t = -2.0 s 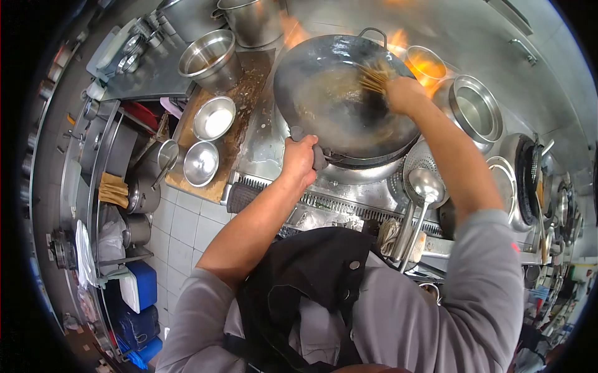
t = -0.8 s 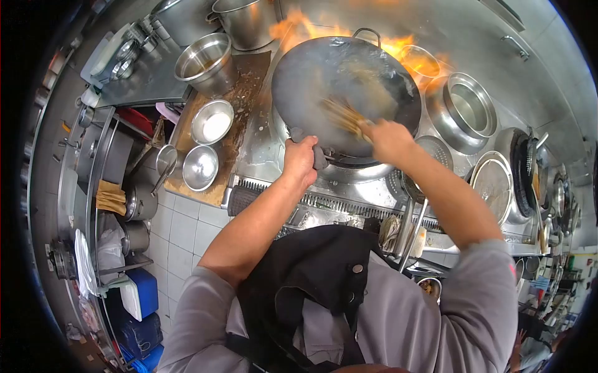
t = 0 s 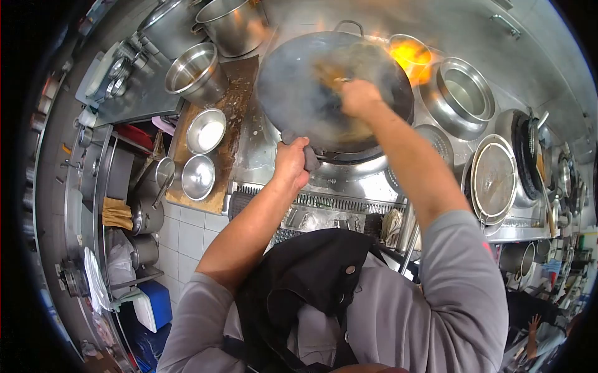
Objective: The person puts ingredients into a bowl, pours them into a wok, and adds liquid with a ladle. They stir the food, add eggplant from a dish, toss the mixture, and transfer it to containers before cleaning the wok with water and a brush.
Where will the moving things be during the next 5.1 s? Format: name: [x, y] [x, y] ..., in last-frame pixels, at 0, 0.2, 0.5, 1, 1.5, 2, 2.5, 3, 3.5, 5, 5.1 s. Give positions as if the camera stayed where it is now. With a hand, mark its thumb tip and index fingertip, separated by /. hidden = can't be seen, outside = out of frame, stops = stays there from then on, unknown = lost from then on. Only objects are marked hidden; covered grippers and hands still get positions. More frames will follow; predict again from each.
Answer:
large black wok: [335, 91] [335, 91] [335, 92] [312, 89] [352, 65] [333, 110] [337, 93] [339, 102] [336, 93] stops
bamboo wok brush: [335, 79] [322, 129] [352, 67] [400, 115] [365, 123] [336, 178] [444, 97] [398, 51] [384, 43] [451, 54] [415, 55]
dark gray cloth: [307, 156] [306, 155] [303, 157] [270, 157] [281, 161] [279, 187] [310, 154] [323, 156] [324, 163] [315, 159] [286, 166]
left hand: [306, 137]/[302, 131] [306, 136]/[302, 130] [309, 135]/[308, 134] [277, 142]/[274, 132] [294, 177]/[272, 144] [296, 203]/[277, 171] [307, 140]/[304, 136] [322, 174]/[324, 140] [324, 172]/[321, 140] [317, 174]/[308, 142] [288, 182]/[276, 150]
right hand: [352, 101]/[347, 92] [361, 147]/[346, 128] [369, 88]/[364, 79] [412, 157]/[409, 138] [338, 164]/[371, 145] [332, 235]/[364, 207] [435, 152]/[456, 104] [397, 82]/[403, 65] [382, 72]/[390, 57] [444, 94]/[455, 78] [405, 112]/[426, 85]

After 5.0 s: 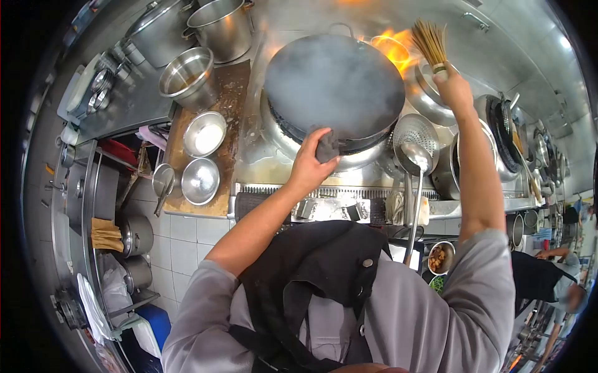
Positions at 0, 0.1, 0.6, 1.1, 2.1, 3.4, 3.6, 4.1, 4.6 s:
bamboo wok brush: [434, 50] [408, 52] [252, 172] [250, 164] [249, 175] stops
dark gray cloth: [326, 146] [299, 155] [200, 181] stops
long steel ladle with wooden handle: [418, 198] [418, 198] [418, 198] [417, 209] [462, 104] [450, 120] [459, 112] [463, 103] [428, 133]
left hand: [334, 157]/[324, 128] [309, 166]/[295, 137] [244, 197]/[236, 175] [258, 206]/[256, 187] outside/[432, 366] [255, 240]/[256, 240] [260, 268]/[254, 267] [259, 279]/[255, 279] [239, 264]/[237, 261]
right hand: [431, 82]/[439, 69] [407, 97]/[420, 75] [256, 208]/[257, 193] [393, 265]/[416, 249] [482, 108]/[482, 111] [449, 163]/[458, 147] [458, 126]/[461, 121] [490, 114]/[489, 117] [467, 179]/[459, 178]

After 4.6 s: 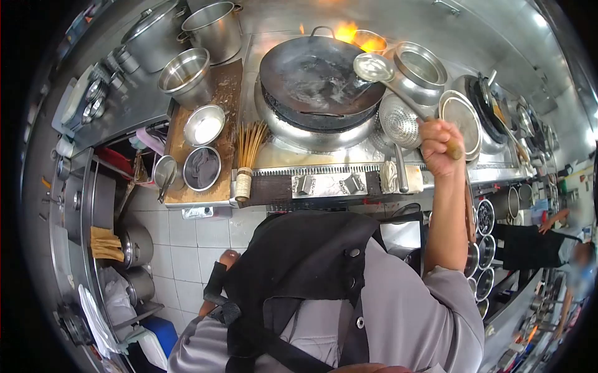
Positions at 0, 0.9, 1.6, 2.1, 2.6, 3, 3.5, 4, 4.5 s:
long steel ladle with wooden handle: [409, 103] [451, 121] [451, 77] [432, 72] [381, 77] [185, 71] [178, 77] [290, 61] [254, 49]
right hand: [445, 118]/[438, 118] [448, 156]/[454, 140] [461, 80]/[460, 83] [439, 112]/[441, 90] [393, 131]/[393, 108] [201, 82]/[204, 72] [188, 75]/[189, 77] [306, 103]/[308, 81] [267, 79]/[269, 63]

